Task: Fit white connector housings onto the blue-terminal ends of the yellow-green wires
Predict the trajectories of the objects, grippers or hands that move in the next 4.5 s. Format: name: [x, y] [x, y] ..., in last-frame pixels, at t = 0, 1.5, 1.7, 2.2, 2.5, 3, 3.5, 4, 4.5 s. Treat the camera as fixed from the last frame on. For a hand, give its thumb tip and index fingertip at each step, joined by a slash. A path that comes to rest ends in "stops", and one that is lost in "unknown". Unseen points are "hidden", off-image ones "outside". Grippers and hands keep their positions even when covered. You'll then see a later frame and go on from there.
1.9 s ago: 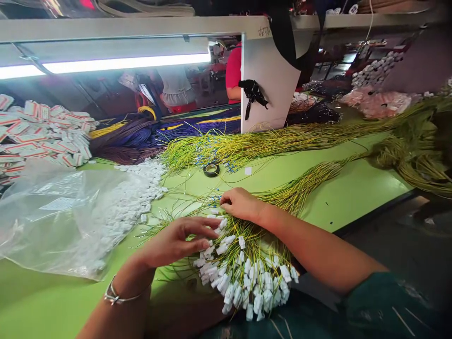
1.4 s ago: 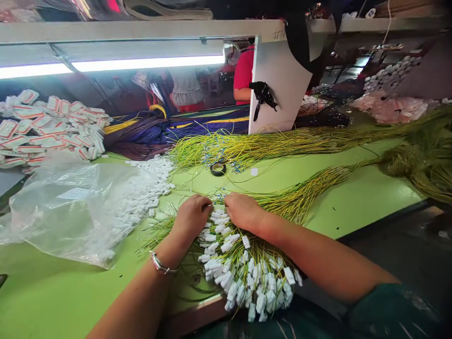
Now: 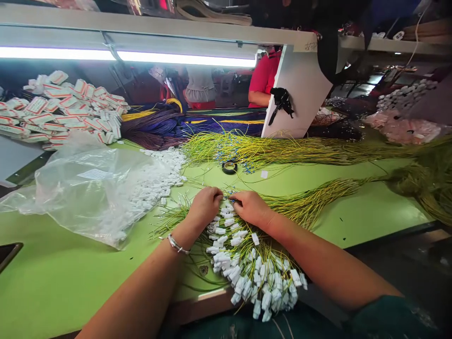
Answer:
white connector housing: hidden hidden hidden [220, 195] [223, 198] [223, 199] [226, 201] [230, 206] [228, 207]
left hand: [220, 196]/[223, 198] [168, 200]/[165, 205] [166, 204]/[166, 201] [225, 198]/[221, 194] [226, 199]/[226, 195] [228, 197]/[224, 200] [231, 202]/[229, 202] [236, 209]/[234, 209] [172, 190]/[171, 189]

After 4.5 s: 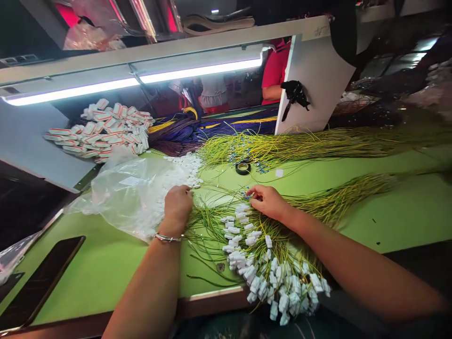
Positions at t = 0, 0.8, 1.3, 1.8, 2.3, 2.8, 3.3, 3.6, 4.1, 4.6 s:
left hand: [189, 191]/[190, 190] [240, 195]/[237, 193] [245, 198]/[240, 201] [244, 197]/[240, 203] [243, 198]/[240, 198] [251, 210]/[248, 210] [245, 209]/[246, 211] [247, 204]/[250, 202] [251, 212]/[253, 218] [250, 214]/[251, 217]
right hand: [250, 202]/[245, 198] [251, 201]/[248, 201] [250, 203]/[249, 205] [253, 201]/[250, 203] [253, 201]/[250, 201] [258, 192]/[255, 194] [254, 194]/[254, 193] [255, 191]/[254, 194] [248, 196]/[248, 197] [252, 198]/[251, 197]

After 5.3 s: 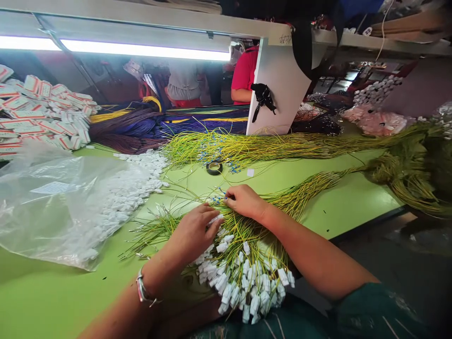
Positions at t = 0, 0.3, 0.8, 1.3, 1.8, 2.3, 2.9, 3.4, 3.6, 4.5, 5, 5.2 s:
white connector housing: hidden hidden hidden hidden hidden hidden hidden hidden hidden [154, 194] [171, 184] [209, 200]
left hand: [223, 219]/[225, 220] [218, 216]/[220, 217] [208, 203]/[211, 207] [213, 205]/[214, 207] [208, 214]/[214, 213] [208, 219]/[216, 221] [209, 208]/[212, 207] [209, 207]/[211, 209] [210, 206]/[211, 208] [159, 198]/[168, 192] [172, 186]/[170, 180] [212, 200]/[209, 196]
right hand: [225, 201]/[227, 203] [226, 202]/[228, 204] [228, 205]/[232, 207] [227, 205]/[232, 207] [224, 205]/[224, 206] [221, 208]/[228, 211] [220, 212]/[231, 214] [224, 211]/[228, 211] [224, 208]/[227, 210] [224, 203]/[221, 200] [224, 201]/[225, 201] [225, 200]/[226, 201]

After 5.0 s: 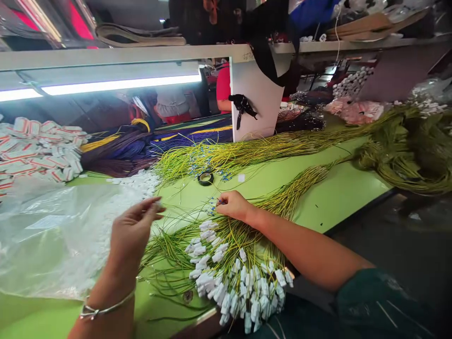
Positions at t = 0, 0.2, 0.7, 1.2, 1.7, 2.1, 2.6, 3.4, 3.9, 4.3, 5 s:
white connector housing: [160, 202] [200, 212] [204, 213] [208, 214] [208, 214] [201, 216] hidden hidden hidden hidden hidden
left hand: [161, 204]/[160, 198] [202, 212]/[200, 208] [204, 213]/[206, 209] [210, 217]/[209, 210] [210, 216]/[207, 203] [192, 221]/[196, 215] [160, 211]/[164, 209] [202, 214]/[203, 211] [202, 214]/[203, 215] [210, 213]/[206, 216] [135, 216]/[142, 210]

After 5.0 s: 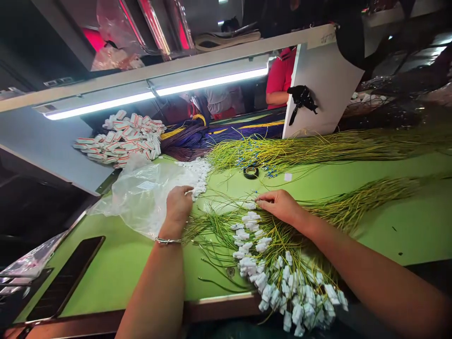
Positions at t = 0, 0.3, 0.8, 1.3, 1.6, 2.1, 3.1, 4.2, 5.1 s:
white connector housing: hidden hidden hidden hidden hidden [199, 201] [251, 201] [257, 205] hidden
left hand: [194, 192]/[198, 189] [194, 194]/[196, 191] [196, 198]/[198, 197] [198, 198]/[196, 202] [188, 195]/[189, 196] [198, 205]/[198, 206] [253, 203]/[249, 195] [259, 207]/[254, 204] [197, 216]/[203, 216]
right hand: [257, 204]/[255, 203] [263, 204]/[257, 199] [261, 206]/[259, 205] [263, 206]/[262, 207] [261, 206]/[262, 207] [262, 206]/[262, 207] [262, 206]/[261, 207] [264, 209]/[263, 209] [262, 203]/[262, 204]

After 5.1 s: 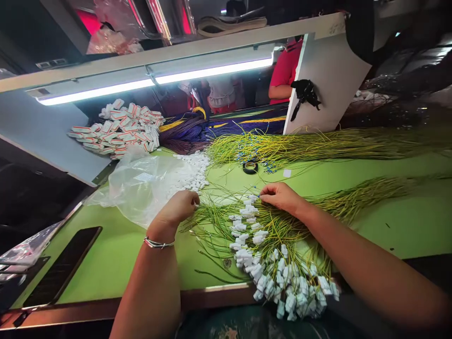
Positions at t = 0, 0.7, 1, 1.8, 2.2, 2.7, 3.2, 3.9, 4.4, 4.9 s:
white connector housing: [197, 204] [246, 190] [251, 192] [258, 197] [261, 197] [259, 196] [256, 196] hidden hidden hidden
left hand: [195, 208]/[201, 209] [249, 193]/[243, 189] [250, 196]/[247, 189] [261, 202]/[256, 198] [261, 202]/[258, 198] [259, 198]/[255, 196] [255, 196]/[251, 194] [269, 222]/[269, 218] [260, 221]/[265, 202] [262, 230]/[262, 220]
right hand: [260, 198]/[260, 199] [261, 196]/[258, 196] [262, 198]/[260, 198] [264, 200]/[267, 202] [264, 200]/[267, 202] [264, 198]/[266, 203] [265, 198]/[262, 199] [267, 201]/[265, 203] [263, 209]/[260, 213] [261, 200]/[258, 203]

